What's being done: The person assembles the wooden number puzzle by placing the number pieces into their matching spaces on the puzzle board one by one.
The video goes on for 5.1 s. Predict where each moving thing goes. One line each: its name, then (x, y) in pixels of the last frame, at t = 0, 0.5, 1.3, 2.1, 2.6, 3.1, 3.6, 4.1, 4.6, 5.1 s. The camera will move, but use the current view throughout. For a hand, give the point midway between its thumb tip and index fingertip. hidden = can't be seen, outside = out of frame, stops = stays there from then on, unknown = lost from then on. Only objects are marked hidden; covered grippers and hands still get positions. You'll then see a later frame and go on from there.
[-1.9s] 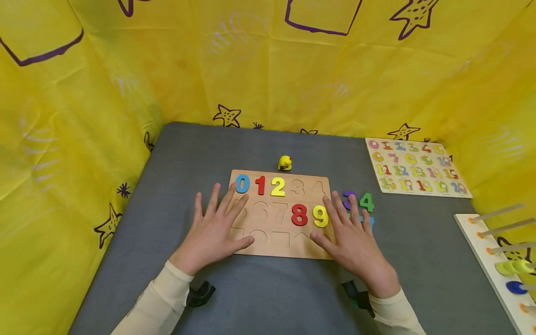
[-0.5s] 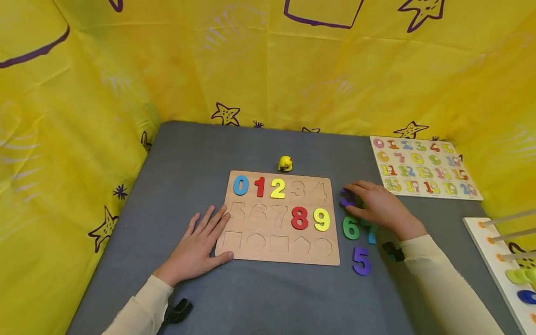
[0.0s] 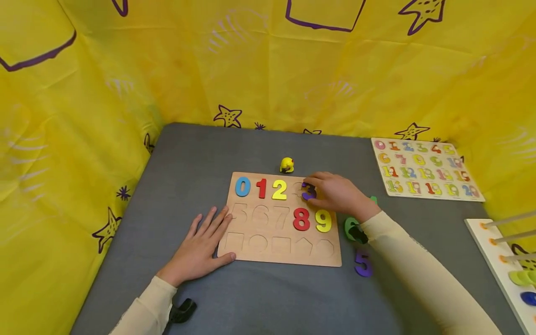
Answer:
green number 4 piece: (371, 207) (371, 207) (371, 207) (371, 207) (371, 204) (371, 205) (345, 197) (321, 192) stops
right hand: (303, 195) (295, 194) (295, 195) (353, 192) (365, 208) (368, 210) (341, 202) (316, 198) stops

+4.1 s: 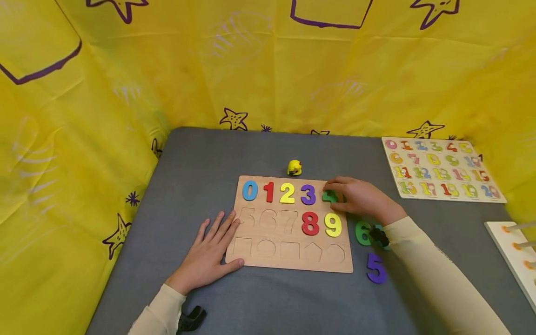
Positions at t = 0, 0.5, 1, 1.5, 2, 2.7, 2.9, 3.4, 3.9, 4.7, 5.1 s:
purple number 5 piece: (376, 269) (376, 269) (376, 269) (376, 269) (376, 269) (374, 267) (374, 268) (362, 257) (298, 235) (249, 222) (244, 220)
right hand: (325, 201) (325, 201) (326, 201) (348, 212) (372, 275) (367, 276) (367, 275) (356, 264) (291, 243) (239, 225) (235, 222)

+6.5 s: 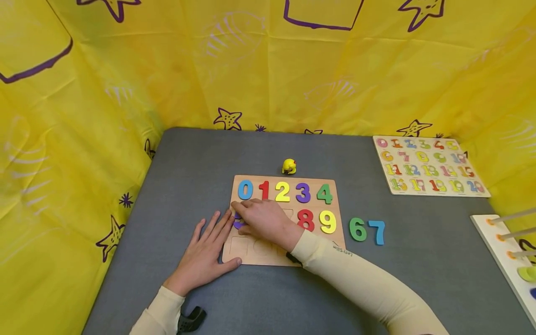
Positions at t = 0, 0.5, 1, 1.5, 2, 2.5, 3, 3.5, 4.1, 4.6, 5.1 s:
green number 6 piece: (358, 229) (358, 229) (358, 229) (358, 229) (358, 229) (358, 228) (352, 230) (352, 233) (304, 218) (265, 219) (263, 219)
right hand: (231, 220) (234, 222) (235, 223) (263, 215) (355, 207) (357, 231) (355, 229) (349, 235) (300, 222) (261, 221) (259, 225)

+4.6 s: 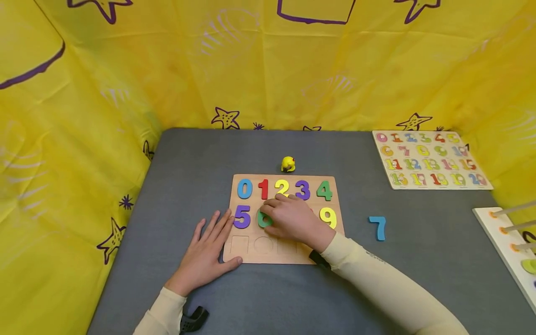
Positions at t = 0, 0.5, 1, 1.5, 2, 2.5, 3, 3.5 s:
blue number 7 piece: (379, 227) (379, 227) (379, 227) (378, 226) (375, 225) (316, 217) (285, 216) (283, 216)
right hand: (260, 220) (258, 224) (296, 215) (375, 231) (372, 231) (313, 227) (280, 221) (278, 221)

